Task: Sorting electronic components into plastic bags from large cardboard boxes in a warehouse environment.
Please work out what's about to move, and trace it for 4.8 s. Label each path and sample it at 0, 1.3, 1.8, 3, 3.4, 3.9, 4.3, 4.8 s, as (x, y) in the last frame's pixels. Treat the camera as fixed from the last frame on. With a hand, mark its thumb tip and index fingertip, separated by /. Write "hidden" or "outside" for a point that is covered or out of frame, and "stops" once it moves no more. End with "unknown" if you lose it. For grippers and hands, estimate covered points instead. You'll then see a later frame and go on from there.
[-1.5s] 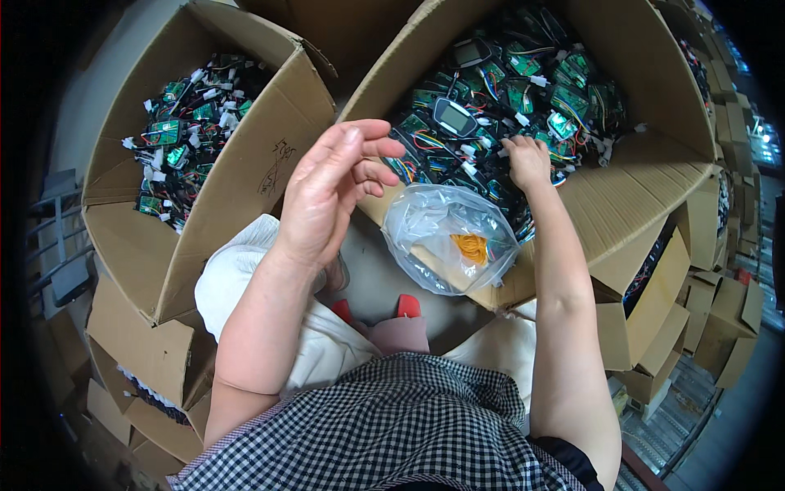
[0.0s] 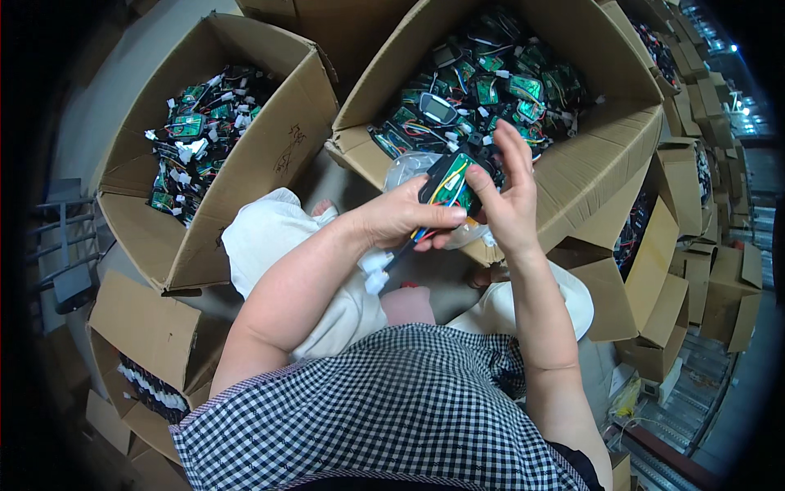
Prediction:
black display module with green circuit board and wires: (451, 184) (467, 206) (471, 197) (469, 197) (457, 181) (466, 200) (455, 159) (443, 159)
left hand: (460, 208)/(465, 207) (469, 194)/(467, 189) (461, 198)/(465, 194) (462, 210)/(464, 190) (450, 183)/(454, 171) (451, 197)/(460, 184) (442, 158)/(452, 154) (436, 179)/(437, 167)
right hand: (470, 172)/(490, 134) (482, 210)/(482, 190) (486, 208)/(487, 200) (525, 183)/(500, 170) (526, 149)/(501, 135) (503, 159)/(466, 147) (529, 240)/(533, 151) (505, 160)/(480, 149)

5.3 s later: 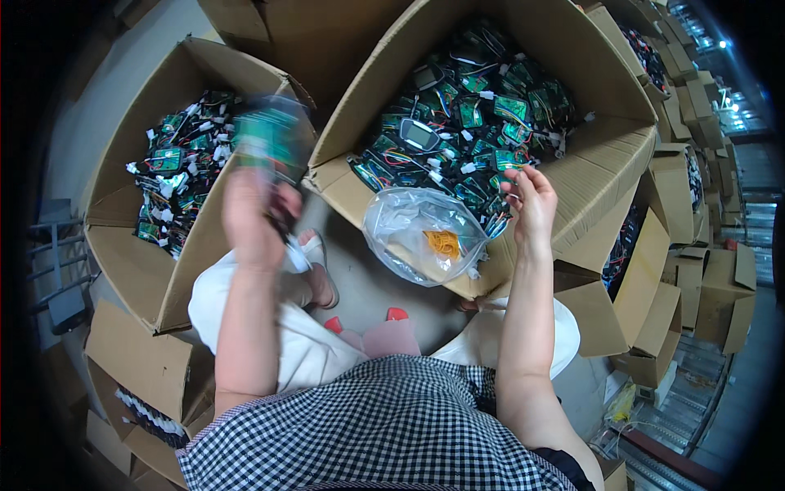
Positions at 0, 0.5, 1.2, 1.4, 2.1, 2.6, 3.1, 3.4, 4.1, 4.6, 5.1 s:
black display module with green circuit board and wires: (418, 134) (418, 134) (425, 153) (484, 117) (380, 188) (422, 195) (460, 237) (464, 249) (434, 208) (464, 325) (450, 271)
yellow rubber band: hidden hidden hidden hidden hidden (468, 237) (508, 269) hidden hidden hidden (498, 241)
left hand: (275, 178)/(280, 168) (305, 139)/(318, 131) (383, 137)/(384, 130) (408, 160)/(395, 135) (377, 204)/(370, 189) (412, 204)/(412, 196) (435, 244)/(453, 221) (445, 250)/(443, 218) (408, 216)/(428, 200) (441, 323)/(462, 295) (442, 279)/(446, 251)
right hand: (517, 174)/(517, 165) (503, 164)/(498, 160) (433, 148)/(416, 122) (482, 123)/(495, 88) (435, 251)/(441, 248) (467, 237)/(470, 236) (515, 268)/(521, 258) (484, 257)/(493, 252) (467, 320)/(458, 310) (481, 262)/(471, 237) (513, 226)/(476, 196)

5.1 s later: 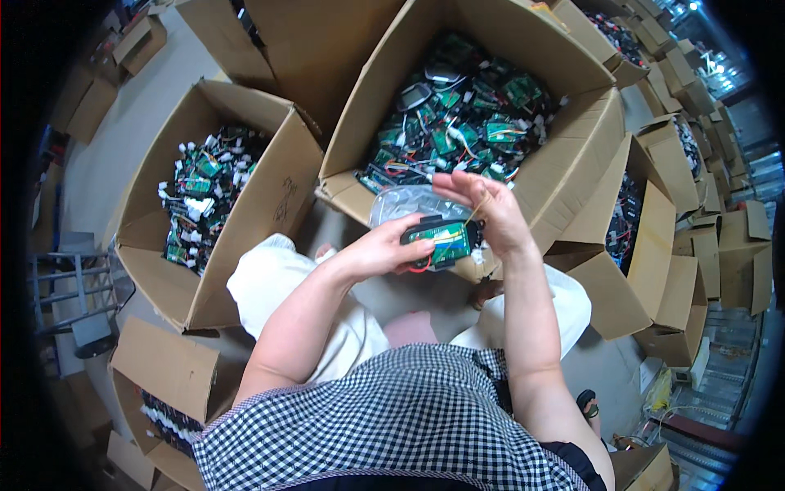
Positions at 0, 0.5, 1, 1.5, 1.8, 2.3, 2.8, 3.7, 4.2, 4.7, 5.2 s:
black display module with green circuit board and wires: (440, 242) (420, 208) (309, 147) hidden hidden hidden hidden hidden hidden hidden hidden
black display module with green circuit board and wires: hidden hidden hidden hidden hidden (464, 111) (463, 118) (370, 188) (433, 211) (428, 211) (442, 218)
left hand: (433, 247)/(437, 228) (409, 229)/(414, 210) (308, 174)/(314, 167) (331, 147)/(339, 141) (355, 146)/(360, 141) (399, 171)/(403, 164) (408, 172)/(408, 161) (374, 198)/(378, 186) (418, 218)/(426, 205) (412, 216)/(423, 204) (433, 234)/(436, 218)
right hand: (480, 186)/(452, 174) (480, 186)/(456, 188) (503, 159)/(501, 153) (490, 142)/(483, 133) (511, 147)/(510, 137) (469, 130)/(469, 105) (466, 125)/(473, 113) (426, 245)/(430, 238) (452, 232)/(452, 218) (475, 229)/(473, 215) (496, 239)/(492, 179)

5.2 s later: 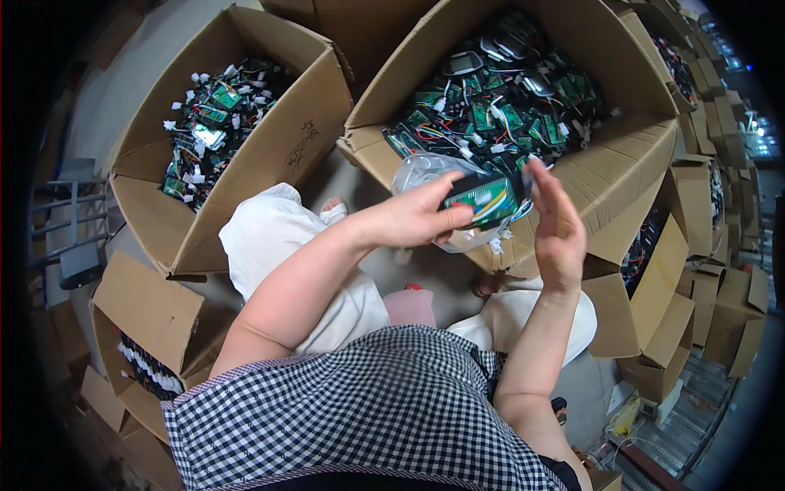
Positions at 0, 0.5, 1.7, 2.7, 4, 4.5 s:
black display module with green circuit board and wires: (483, 201) (464, 180) hidden hidden hidden hidden
black display module with green circuit board and wires: hidden hidden hidden (539, 171) (429, 144) (474, 220)
left hand: (472, 218)/(475, 199) (456, 205)/(460, 190) (379, 93)/(393, 89) (468, 112)/(478, 106) (424, 155)/(432, 150) (466, 238)/(465, 233)
right hand: (542, 242)/(548, 174) (528, 206)/(521, 177) (498, 181)/(505, 165) (554, 160)/(561, 136) (485, 215)/(487, 216) (477, 230)/(476, 224)

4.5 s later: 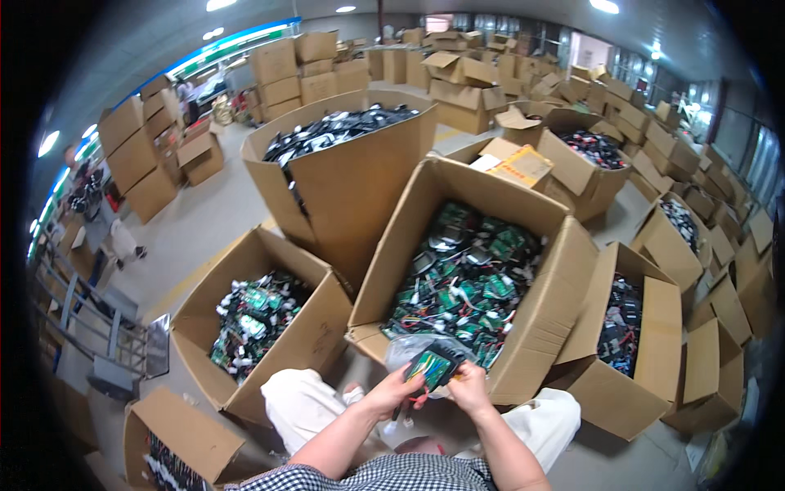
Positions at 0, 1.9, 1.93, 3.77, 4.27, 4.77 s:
left hand: (424, 375)/(427, 375) (244, 341)/(254, 333) (266, 343)/(271, 337) (233, 463)/(239, 464) unknown
right hand: (444, 374)/(442, 370) (517, 383)/(517, 377) (520, 388)/(520, 381) (579, 62)/(582, 46) (317, 86)/(341, 81) (443, 46)/(460, 40)

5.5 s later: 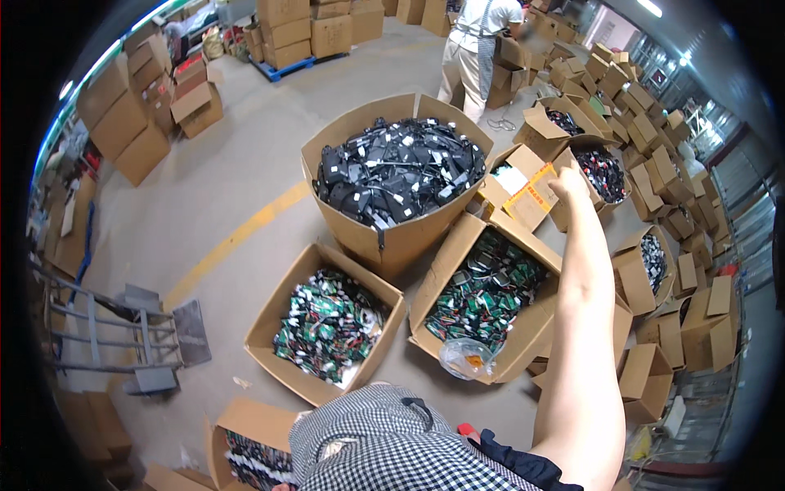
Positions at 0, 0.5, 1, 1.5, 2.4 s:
left hand: (289, 465)/(294, 466) (206, 396)/(211, 398) (173, 364)/(177, 365) (147, 232)/(152, 229) (244, 85)/(245, 88)
right hand: (553, 183)/(560, 172) (437, 389)/(445, 386) (351, 426)/(360, 424) (283, 364)/(294, 364) (295, 112)/(304, 115)

